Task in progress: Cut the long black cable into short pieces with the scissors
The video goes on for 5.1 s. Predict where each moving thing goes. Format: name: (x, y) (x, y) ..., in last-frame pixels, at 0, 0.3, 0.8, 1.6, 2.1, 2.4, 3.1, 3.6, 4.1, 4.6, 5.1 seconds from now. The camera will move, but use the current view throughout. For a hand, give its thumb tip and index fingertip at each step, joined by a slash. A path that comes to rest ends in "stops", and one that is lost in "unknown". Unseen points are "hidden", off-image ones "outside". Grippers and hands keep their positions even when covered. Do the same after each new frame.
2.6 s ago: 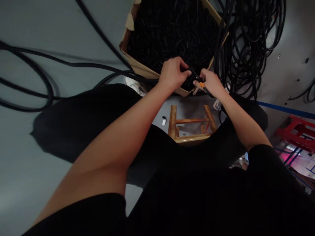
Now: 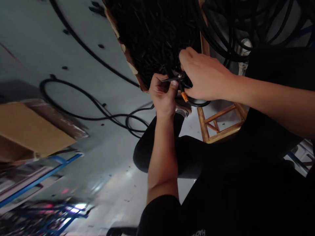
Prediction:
long black cable: (176, 90) (174, 90) (176, 85) (173, 81) (166, 81) (170, 79) (175, 82) (170, 75) (171, 81) (170, 89) (170, 87)
left hand: (177, 78)/(168, 81) (170, 78)/(165, 80) (183, 78)/(171, 83) (177, 78)/(168, 79) (160, 69)/(162, 75) (161, 69)/(162, 70) (180, 75)/(173, 80) (173, 69)/(168, 77) (165, 70)/(170, 79) (164, 68)/(171, 83) (165, 70)/(171, 84)
right hand: (182, 88)/(176, 73) (180, 92)/(172, 75) (185, 91)/(184, 76) (188, 86)/(184, 77) (190, 90)/(184, 79) (190, 89)/(185, 79) (186, 85)/(186, 75) (186, 84)/(184, 77) (188, 83)/(184, 75) (187, 86)/(186, 78) (184, 90)/(184, 80)

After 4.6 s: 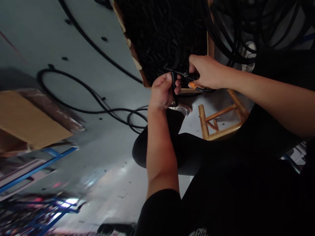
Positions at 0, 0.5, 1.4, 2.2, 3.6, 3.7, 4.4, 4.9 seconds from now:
long black cable: (174, 87) (174, 85) (177, 81) (179, 81) (170, 81) (173, 81) (180, 86) (176, 79)
left hand: (171, 65)/(176, 80) (171, 68)/(176, 81) (169, 69)/(171, 70) (184, 75)/(178, 78) (160, 67)/(165, 69) (164, 67)/(167, 69) (182, 74)/(181, 80) (184, 71)/(179, 76)

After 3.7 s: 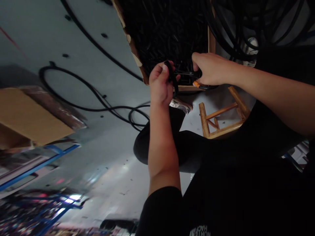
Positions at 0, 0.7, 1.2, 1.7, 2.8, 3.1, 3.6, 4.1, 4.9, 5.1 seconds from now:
long black cable: (173, 77) (181, 83) (177, 76) (180, 77) (177, 77) (178, 72) (176, 73) (171, 76) (176, 76) (177, 73)
left hand: (164, 63)/(168, 65) (182, 70)/(181, 77) (185, 68)/(180, 73) (187, 72)/(180, 75) (172, 65)/(173, 65) (179, 68)/(176, 72) (171, 67)/(175, 71) (163, 64)/(171, 68) (173, 64)/(176, 66) (179, 67)/(177, 71)
right hand: (199, 83)/(196, 75) (193, 83)/(196, 74) (195, 80)/(195, 76) (196, 80)/(195, 75) (197, 80)/(194, 74) (195, 80)/(194, 74) (193, 78)/(191, 72) (195, 79)/(193, 72) stops

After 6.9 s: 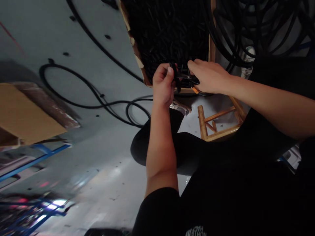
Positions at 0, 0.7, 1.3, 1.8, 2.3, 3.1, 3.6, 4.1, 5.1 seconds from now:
black and orange scissors: (191, 81) (193, 76) (193, 77) (195, 74) (192, 80) (192, 74) (192, 75) (194, 78) (192, 75)
long black cable: (176, 77) (178, 79) (178, 77) (159, 67) (176, 76) (175, 76) (181, 77) (168, 77) (174, 75)
left hand: (174, 63)/(177, 69) (186, 72)/(185, 77) (187, 74)/(179, 76) (163, 60)/(163, 68) (170, 61)/(175, 67) (185, 71)/(179, 73) (187, 74)/(180, 76) (162, 65)/(167, 67) (182, 70)/(180, 72)

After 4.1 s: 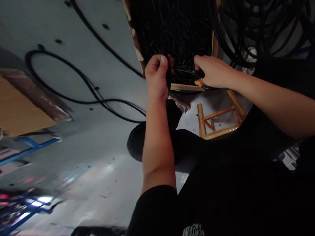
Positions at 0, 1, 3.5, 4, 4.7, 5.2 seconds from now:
black and orange scissors: (196, 75) (194, 71) (213, 41) (212, 54) (207, 55) (193, 55)
long black cable: (169, 72) (176, 71) hidden outside (160, 28) (174, 47)
left hand: (164, 59)/(169, 62) (185, 65)/(182, 68) unknown
right hand: (198, 83)/(196, 76) (193, 77)/(195, 71) (209, 52)/(214, 47) (209, 61)/(214, 55) (204, 69)/(210, 57) (176, 70)/(199, 55)

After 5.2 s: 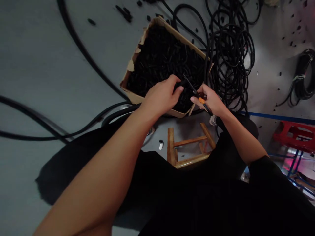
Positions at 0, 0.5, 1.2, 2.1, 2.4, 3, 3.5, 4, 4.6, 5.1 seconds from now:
long black cable: (180, 84) (187, 88) (188, 97) (184, 91) (179, 87) (179, 88) (180, 90) (181, 92) (180, 85) (177, 83)
left hand: (179, 88)/(179, 83) (184, 92)/(186, 90) (187, 96)/(183, 104) (188, 94)/(187, 90) (184, 89)/(184, 89) (187, 91)/(183, 86) (190, 92)/(188, 95) (186, 96)/(186, 97) (181, 89)/(176, 95) (181, 88)/(175, 81)
right hand: (186, 98)/(198, 95) (186, 100)/(201, 98) (188, 105)/(199, 99) (186, 100)/(197, 97) (187, 99)/(198, 96) (187, 101)/(198, 98) (185, 103)/(196, 98) (187, 102)/(199, 98) (189, 101)/(200, 97) (185, 99)/(194, 96)

